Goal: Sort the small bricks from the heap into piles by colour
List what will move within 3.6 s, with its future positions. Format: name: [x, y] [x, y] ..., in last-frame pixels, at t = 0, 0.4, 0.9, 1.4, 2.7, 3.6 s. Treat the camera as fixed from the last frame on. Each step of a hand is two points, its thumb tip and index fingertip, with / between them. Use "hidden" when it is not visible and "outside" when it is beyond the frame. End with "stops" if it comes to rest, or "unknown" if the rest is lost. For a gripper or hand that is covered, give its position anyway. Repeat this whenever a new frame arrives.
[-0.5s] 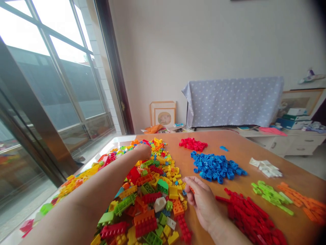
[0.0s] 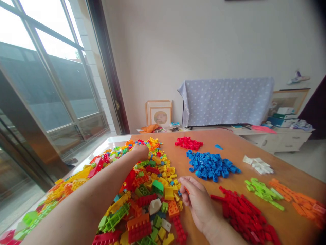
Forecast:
small orange brick: [186, 191] [182, 187] [180, 185] [183, 191] [188, 187] [186, 191]
left hand: [148, 159]/[146, 157] [159, 158]/[160, 156] [177, 178]/[178, 175] [178, 180]/[178, 177] [214, 180]/[212, 180] [158, 156]/[157, 154]
right hand: [181, 178]/[182, 186] [185, 175]/[179, 178] [184, 176]/[178, 172] [180, 181]/[177, 178] [185, 181]/[184, 180] [183, 184]/[182, 179]

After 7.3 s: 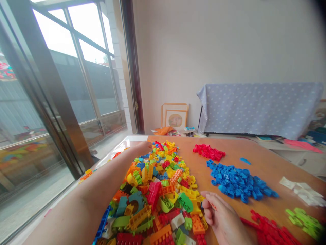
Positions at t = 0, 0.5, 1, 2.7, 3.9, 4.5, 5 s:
small orange brick: [213, 207] [213, 206] [213, 206] [211, 206] hidden [223, 202] [216, 216]
small orange brick: hidden hidden hidden hidden [229, 182] [212, 194] [206, 209]
right hand: [206, 193]/[203, 195] [206, 192]/[203, 195] [206, 193]/[203, 195] [206, 194]/[203, 196] [236, 189]/[232, 180] [216, 201]/[213, 190] [204, 216]/[205, 204]

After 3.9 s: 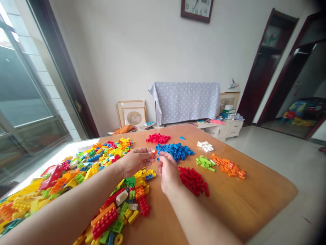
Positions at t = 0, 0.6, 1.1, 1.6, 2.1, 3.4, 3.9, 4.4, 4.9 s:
small orange brick: hidden [150, 169] [143, 180] [158, 165] [181, 158] hidden hidden hidden hidden
small orange brick: [154, 154] [142, 167] [136, 178] [158, 162] [183, 156] hidden hidden hidden hidden
left hand: [155, 155]/[155, 155] [142, 170]/[142, 163] [133, 182]/[133, 175] [108, 177]/[112, 174] [104, 175]/[107, 171] [99, 174]/[102, 168] [99, 173]/[102, 168] [98, 172]/[101, 168] [93, 172]/[95, 168]
right hand: [160, 157]/[160, 153] [143, 170]/[144, 164] [134, 183]/[137, 176] [159, 159]/[159, 162] [180, 151]/[179, 152] [220, 160]/[219, 155] [217, 161]/[214, 162] [216, 164]/[209, 158] [216, 165]/[211, 163]

